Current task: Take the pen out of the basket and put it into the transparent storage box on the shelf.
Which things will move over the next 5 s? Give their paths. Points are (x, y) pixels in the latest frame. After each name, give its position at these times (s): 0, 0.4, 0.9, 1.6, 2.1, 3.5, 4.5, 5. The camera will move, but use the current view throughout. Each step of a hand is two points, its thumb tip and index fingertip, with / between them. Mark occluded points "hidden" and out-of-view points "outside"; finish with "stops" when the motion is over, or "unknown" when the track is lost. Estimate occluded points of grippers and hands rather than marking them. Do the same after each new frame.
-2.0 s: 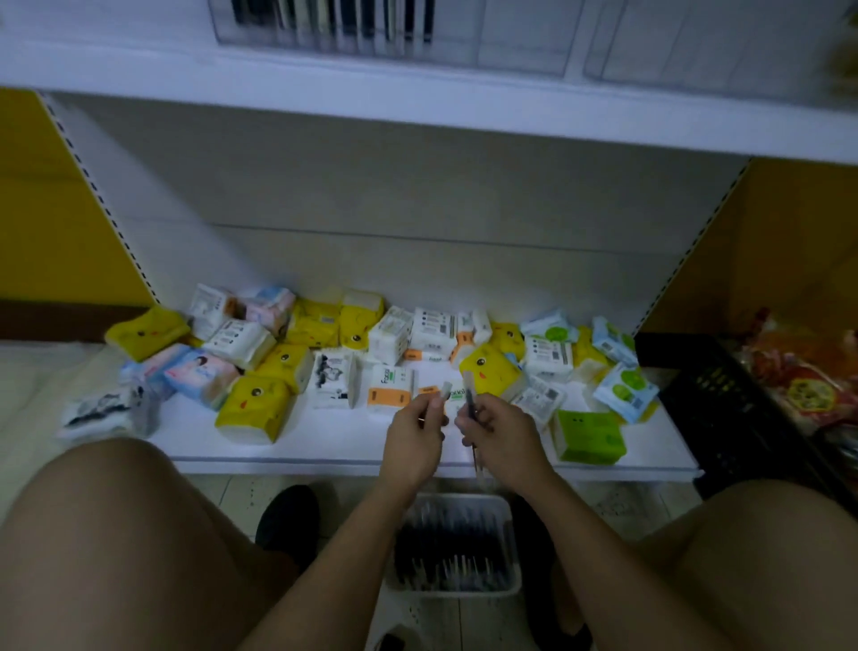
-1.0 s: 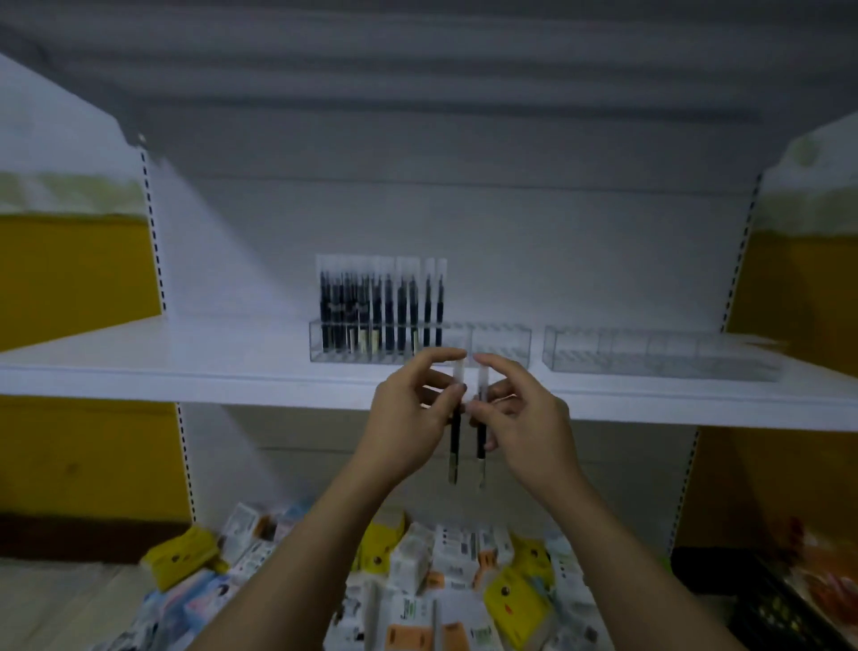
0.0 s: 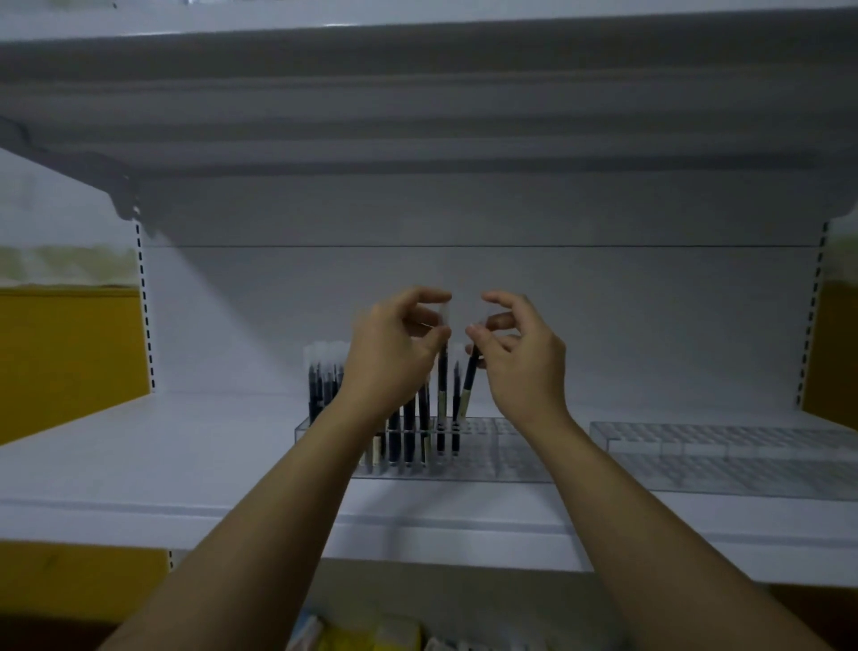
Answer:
black pen with clear cap: (442, 366) (442, 394) (442, 402) hidden hidden hidden hidden hidden
black pen with clear cap: (471, 369) (458, 391) (458, 402) (458, 402) (458, 402) hidden hidden hidden
left hand: (449, 323)/(450, 292) (449, 346)/(447, 324) (444, 355)/(443, 334) (458, 463)/(461, 427) outside outside outside outside
right hand: (470, 322)/(480, 295) (457, 352)/(456, 321) (455, 398)/(466, 324) (475, 464)/(484, 398) outside/(541, 642) outside outside outside

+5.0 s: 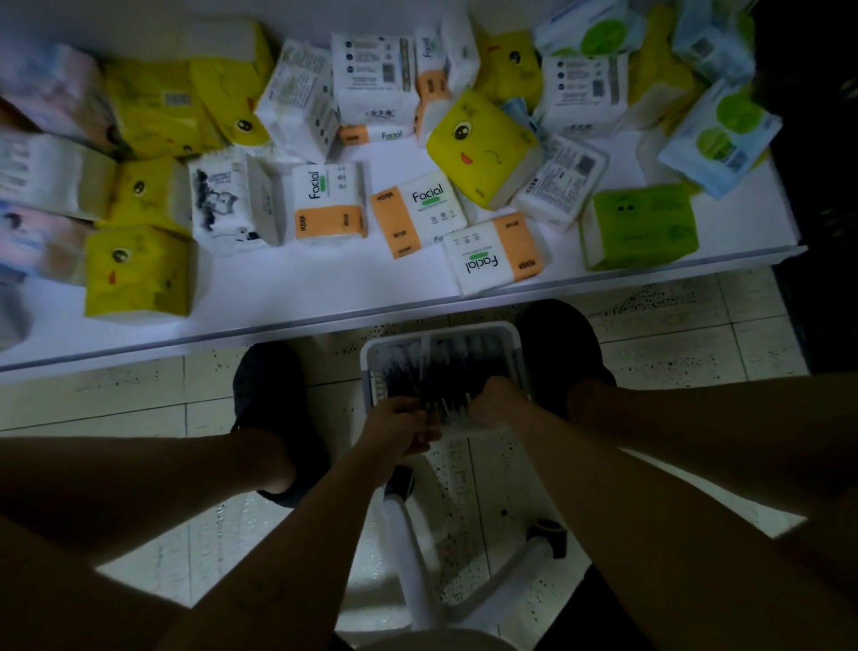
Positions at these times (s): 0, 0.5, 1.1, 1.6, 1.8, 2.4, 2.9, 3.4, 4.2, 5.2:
black pen with clear cap: (422, 376) (413, 383) (420, 379) (406, 370) (384, 359) (11, 68) hidden hidden hidden hidden
black pen with clear cap: hidden hidden (476, 361) (449, 354) (444, 328) hidden hidden hidden hidden hidden
left hand: (421, 416)/(431, 409) (422, 428)/(432, 413) (409, 405)/(426, 391) (401, 381)/(420, 372) (375, 323)/(408, 324) unknown
right hand: (474, 407)/(484, 414) (481, 408)/(489, 416) (480, 390)/(471, 392) (455, 363)/(435, 361) (444, 317)/(416, 323) unknown

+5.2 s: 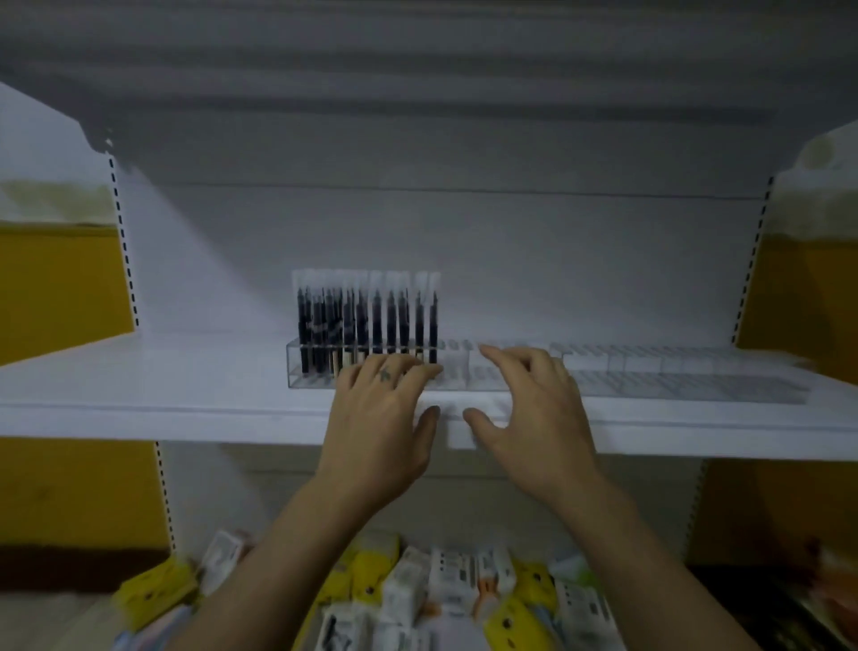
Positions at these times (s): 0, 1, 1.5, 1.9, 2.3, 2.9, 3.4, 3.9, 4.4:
left hand: (434, 415)/(432, 373) outside outside outside outside outside outside outside outside
right hand: (464, 406)/(480, 341) outside outside outside outside outside outside outside outside

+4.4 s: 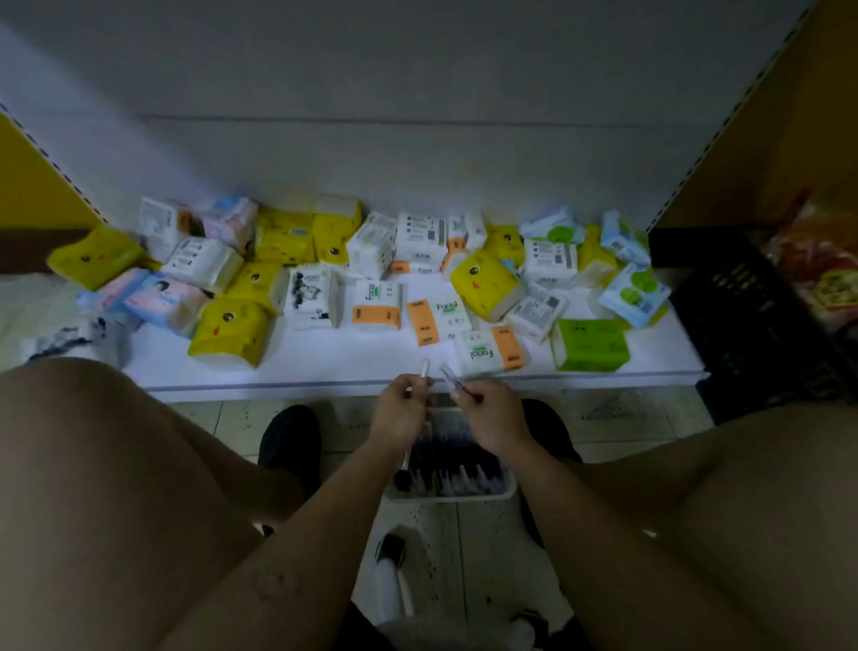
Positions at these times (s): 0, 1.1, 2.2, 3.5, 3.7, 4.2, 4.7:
black pen with clear cap: (416, 413) outside hidden outside outside outside outside
black pen with clear cap: (464, 391) outside outside outside outside outside outside
left hand: (418, 378)/(430, 385) outside unknown
right hand: (452, 391)/(458, 413) outside unknown

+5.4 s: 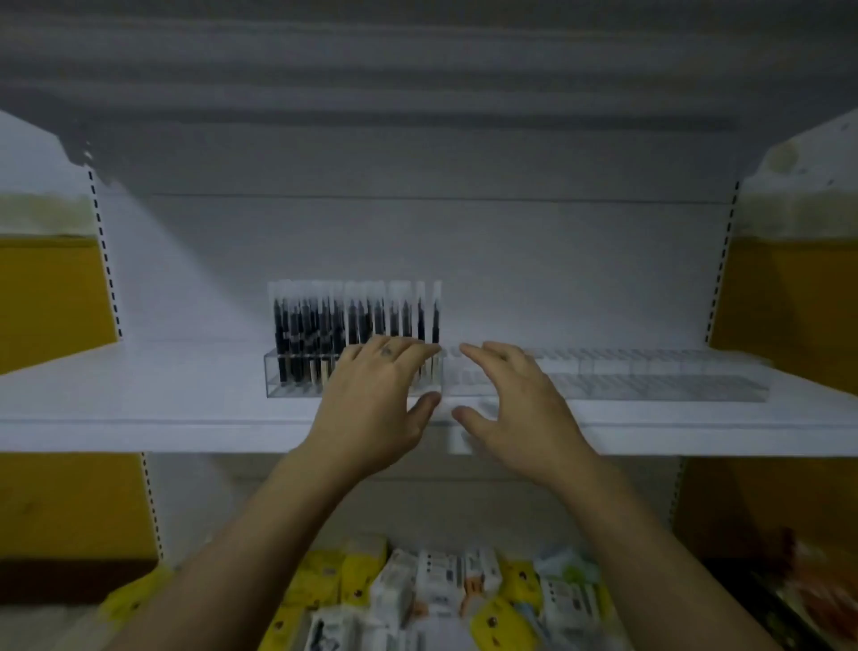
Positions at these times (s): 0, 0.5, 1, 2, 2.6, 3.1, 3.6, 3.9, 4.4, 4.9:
black pen with clear cap: hidden hidden hidden hidden hidden hidden outside outside outside (451, 575)
black pen with clear cap: hidden hidden hidden hidden hidden hidden hidden outside outside (492, 622)
left hand: (440, 390)/(437, 339) (452, 626)/(447, 567) outside outside outside outside outside outside outside (450, 558)/(459, 558)
right hand: (453, 402)/(461, 336) (466, 629)/(477, 557) outside outside outside outside outside outside outside (481, 574)/(480, 528)

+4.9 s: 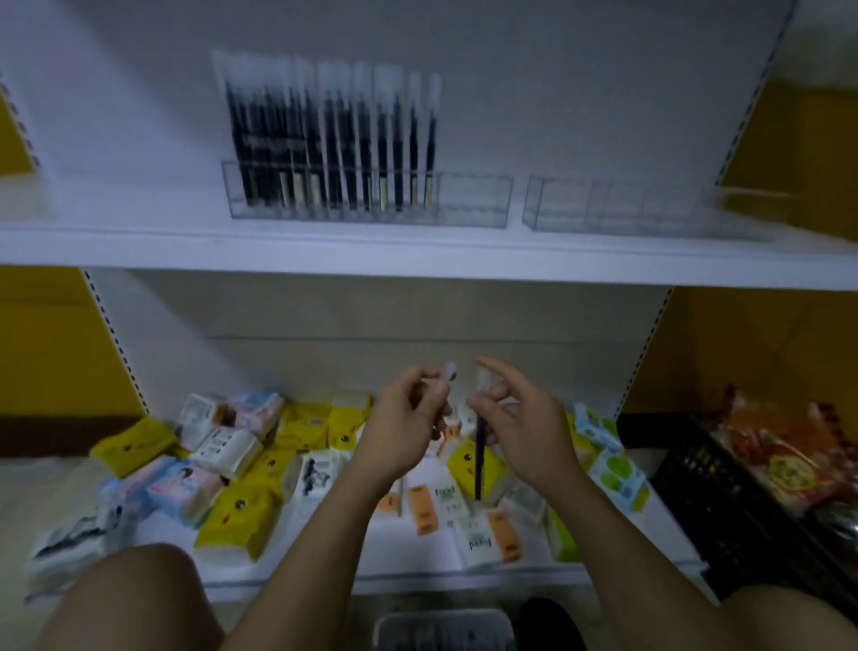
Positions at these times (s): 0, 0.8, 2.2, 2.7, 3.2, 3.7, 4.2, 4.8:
black pen with clear cap: (441, 400) (446, 201) (417, 106) (414, 130) (416, 139) hidden hidden hidden
black pen with clear cap: (480, 436) (501, 212) (434, 143) (433, 145) (433, 145) (433, 145) (433, 145) hidden
left hand: (443, 381)/(452, 382) (462, 148)/(474, 103) (436, 46)/(432, 27) (420, 58)/(414, 43) (419, 85)/(416, 41) (446, 237)/(442, 193) (457, 423)/(447, 387) (431, 602)/(427, 568)
right hand: (473, 395)/(473, 356) (482, 149)/(491, 98) (446, 114)/(436, 65) (444, 146)/(438, 51) (437, 154)/(457, 53) (468, 236)/(480, 166) (467, 438)/(475, 390) (449, 582)/(456, 545)

